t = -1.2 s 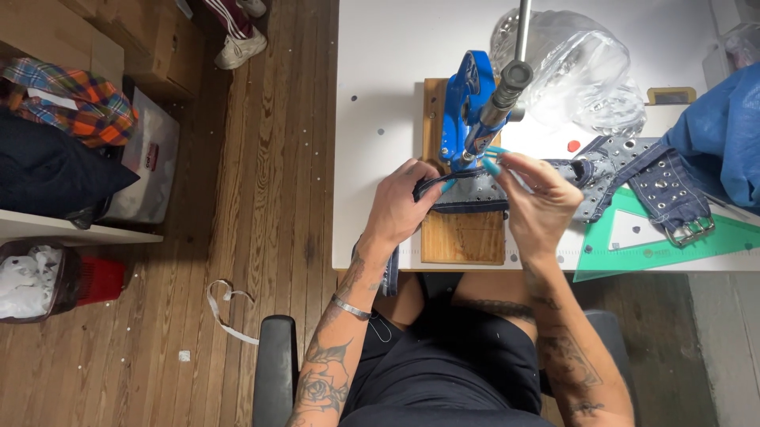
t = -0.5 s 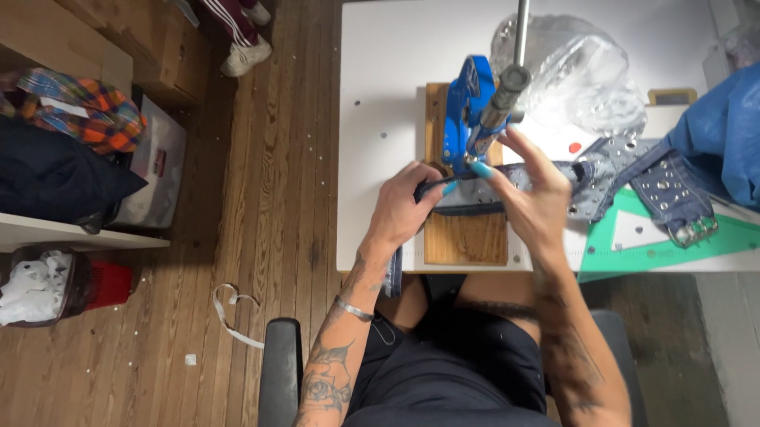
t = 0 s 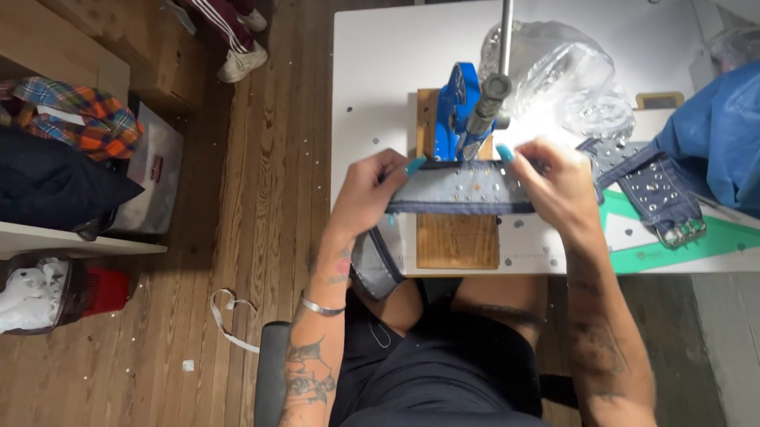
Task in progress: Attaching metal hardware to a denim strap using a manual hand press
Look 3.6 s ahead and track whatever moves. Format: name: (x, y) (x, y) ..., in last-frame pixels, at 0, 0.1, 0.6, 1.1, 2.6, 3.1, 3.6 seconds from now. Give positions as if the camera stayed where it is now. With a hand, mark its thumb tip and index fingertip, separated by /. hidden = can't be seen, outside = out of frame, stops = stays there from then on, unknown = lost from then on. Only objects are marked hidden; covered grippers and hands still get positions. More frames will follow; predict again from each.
denim strap with metal eyelets and buckle: (484, 189) (489, 185) (482, 165) (494, 170) (488, 173) stops
left hand: (412, 174)/(414, 179) (407, 165)/(407, 171) (404, 147)/(404, 157) (403, 148)/(405, 161) (402, 151)/(402, 166) (400, 150)/(401, 164) (400, 154)/(405, 161)
right hand: (505, 162)/(511, 158) (494, 152)/(504, 150) (491, 139)/(502, 140) (558, 125)/(559, 110) (619, 110)/(621, 113) (619, 123)/(633, 109) (493, 174)/(508, 156)

